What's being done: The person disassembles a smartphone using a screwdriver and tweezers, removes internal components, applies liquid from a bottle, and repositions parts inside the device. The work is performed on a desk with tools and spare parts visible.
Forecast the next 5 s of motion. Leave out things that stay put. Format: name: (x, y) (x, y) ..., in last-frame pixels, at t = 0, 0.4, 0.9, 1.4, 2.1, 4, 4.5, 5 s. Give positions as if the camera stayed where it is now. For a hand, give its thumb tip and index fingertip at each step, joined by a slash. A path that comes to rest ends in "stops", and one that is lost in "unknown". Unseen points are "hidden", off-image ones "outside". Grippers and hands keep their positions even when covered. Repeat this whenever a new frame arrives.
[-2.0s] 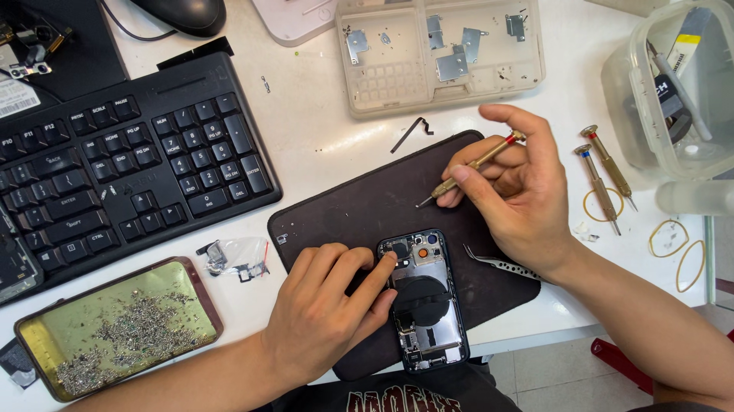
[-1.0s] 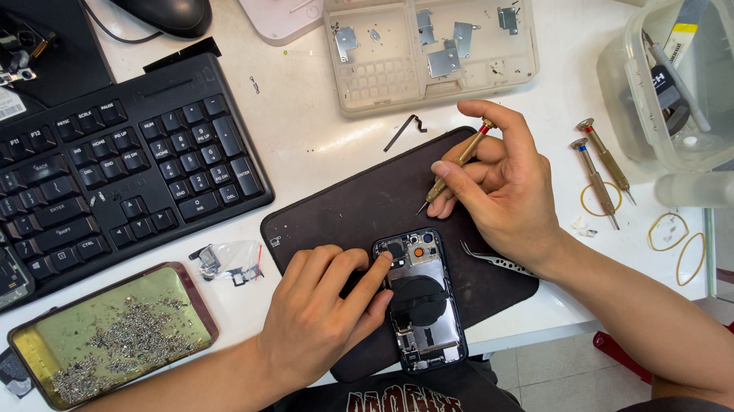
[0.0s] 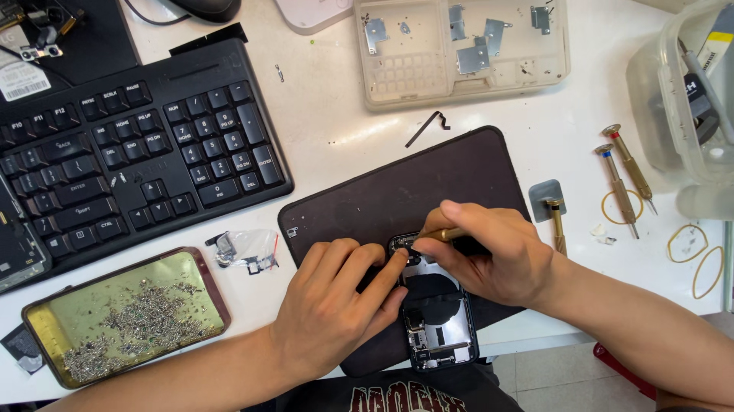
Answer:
brass screwdriver with red band: (442, 235) (440, 229) (437, 232) (429, 258) (416, 255) hidden (513, 216) (533, 212)
left hand: (398, 297)/(400, 255) (399, 295)/(398, 255) (398, 297)/(397, 256) (400, 296)/(393, 264) (397, 294)/(390, 264) outside outside unknown
right hand: (421, 247)/(453, 206) (412, 243)/(439, 200) (413, 250)/(434, 209) (409, 267)/(387, 262) (400, 274)/(381, 264) unknown

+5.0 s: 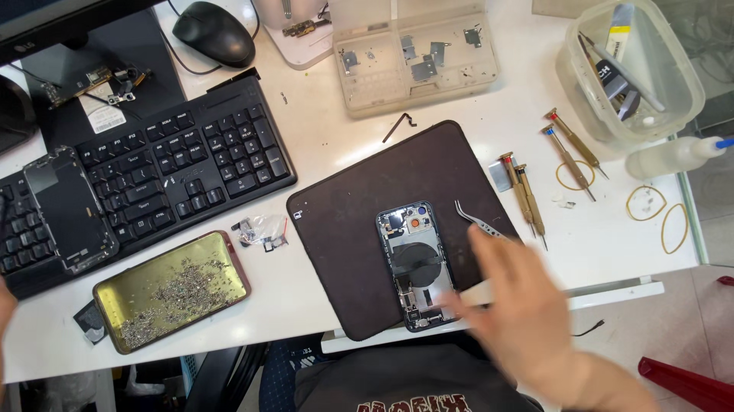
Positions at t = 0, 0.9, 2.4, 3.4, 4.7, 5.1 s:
phone housing with black charging coil: (416, 265) (235, 166) (214, 147) stops
phone housing with silver ring: (83, 255) (251, 337) (418, 263) (418, 262) (427, 253) (431, 250)
curved metal tweezers: (486, 228) (486, 228) (486, 228) (473, 215) (506, 238) (506, 238)
squeeze bottle with blue nozzle: (674, 157) hidden hidden hidden (640, 209) (510, 273)
right hand: (440, 288)/(479, 220) (247, 212)/(238, 112) (457, 271)/(452, 211) (471, 223)/(469, 201) (625, 245)/(652, 217) (510, 319)/(508, 266)

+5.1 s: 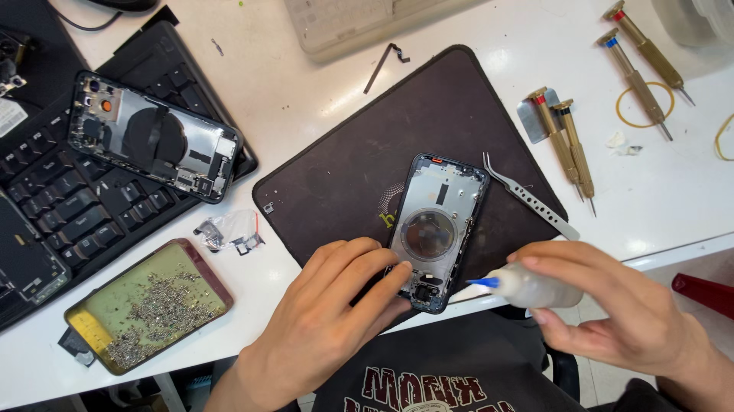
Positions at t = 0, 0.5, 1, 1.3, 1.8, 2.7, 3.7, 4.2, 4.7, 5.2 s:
squeeze bottle with blue nozzle: (537, 286) (509, 300) (507, 304) (506, 307) (504, 307) (503, 307) (501, 306) (499, 305) (500, 304) (509, 298)
left hand: (404, 312)/(404, 267) (397, 313)/(392, 259) stops
right hand: (533, 312)/(534, 256) (514, 327)/(488, 267) (510, 337)/(482, 274) (506, 344)/(481, 278) (506, 340)/(481, 274) (509, 340)/(482, 275) (504, 342)/(477, 270) (501, 339)/(475, 268) (499, 334)/(475, 267) (509, 322)/(489, 261)

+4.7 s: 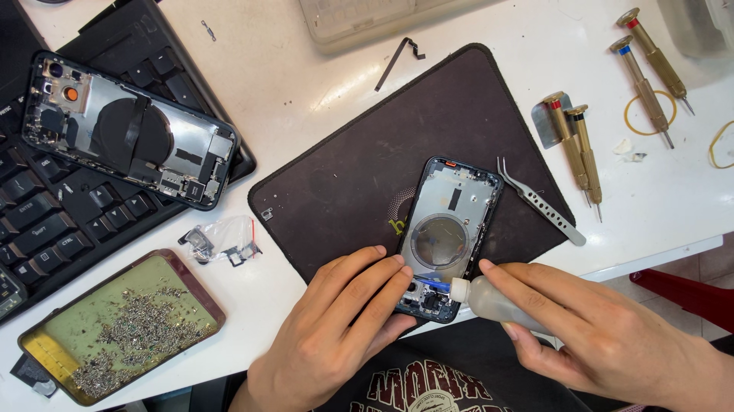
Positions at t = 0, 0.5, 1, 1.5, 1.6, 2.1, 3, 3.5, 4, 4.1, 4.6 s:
phone housing with silver ring: (444, 240) (444, 240) (444, 240) (453, 233) (459, 230) (462, 229) (458, 219) stops
curved metal tweezers: (541, 206) (541, 206) (541, 206) (541, 206) (541, 206) (527, 198) (514, 284) stops
squeeze bottle with blue nozzle: (502, 303) (512, 298) outside outside stops
left hand: (412, 329)/(408, 276) (411, 326)/(405, 274) (445, 362)/(427, 285) (494, 341)/(452, 263) (483, 345)/(457, 264) (428, 328)/(437, 264) (445, 311)/(433, 243) stops
right hand: (512, 340)/(488, 273) (523, 328)/(504, 268) outside outside outside (569, 243)/(573, 211) (539, 303)/(515, 267) (539, 304)/(513, 267) (532, 304)/(507, 270) stops

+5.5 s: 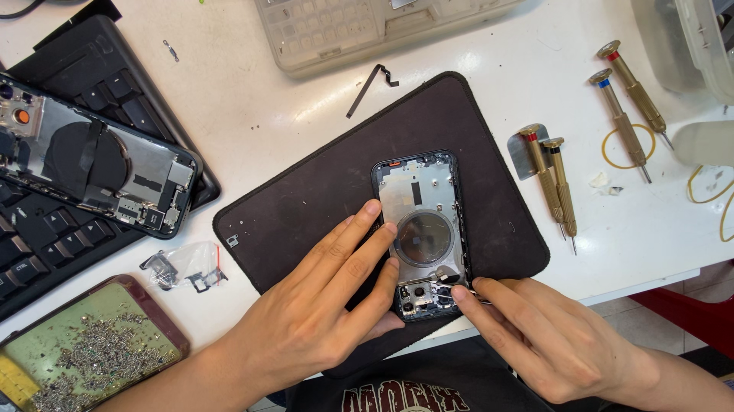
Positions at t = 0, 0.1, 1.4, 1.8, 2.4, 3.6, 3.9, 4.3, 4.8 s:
curved metal tweezers: (475, 295) (475, 295) (465, 298) (462, 297) (465, 299) (450, 296) stops
right hand: (486, 319)/(460, 288) (485, 321)/(461, 289) (488, 329)/(453, 290) (485, 329)/(449, 289) (481, 327)/(452, 291) (483, 332)/(447, 288) (471, 329)/(443, 292) (474, 332)/(445, 290) (474, 334)/(439, 290)

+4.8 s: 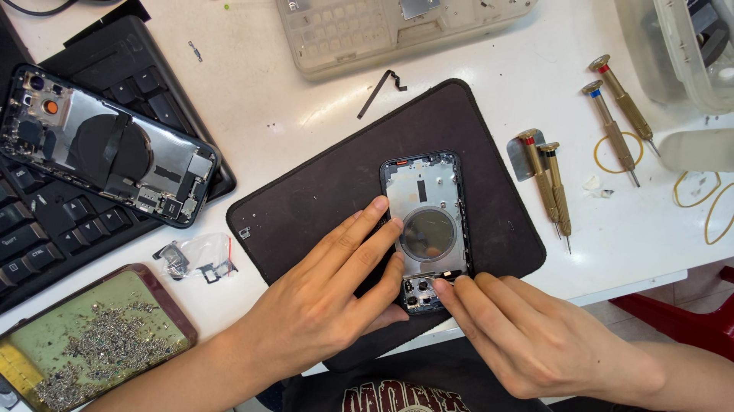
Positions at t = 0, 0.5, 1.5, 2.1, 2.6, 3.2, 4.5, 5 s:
curved metal tweezers: (454, 286) hidden hidden (469, 293) (460, 294) (454, 289) (469, 288) (495, 286)
right hand: (479, 325)/(447, 280) (465, 323)/(440, 283) (466, 319)/(438, 283) (476, 315)/(452, 281) (458, 313)/(440, 281) (459, 310)/(435, 275) (457, 286)/(455, 268) (489, 300)/(474, 265)

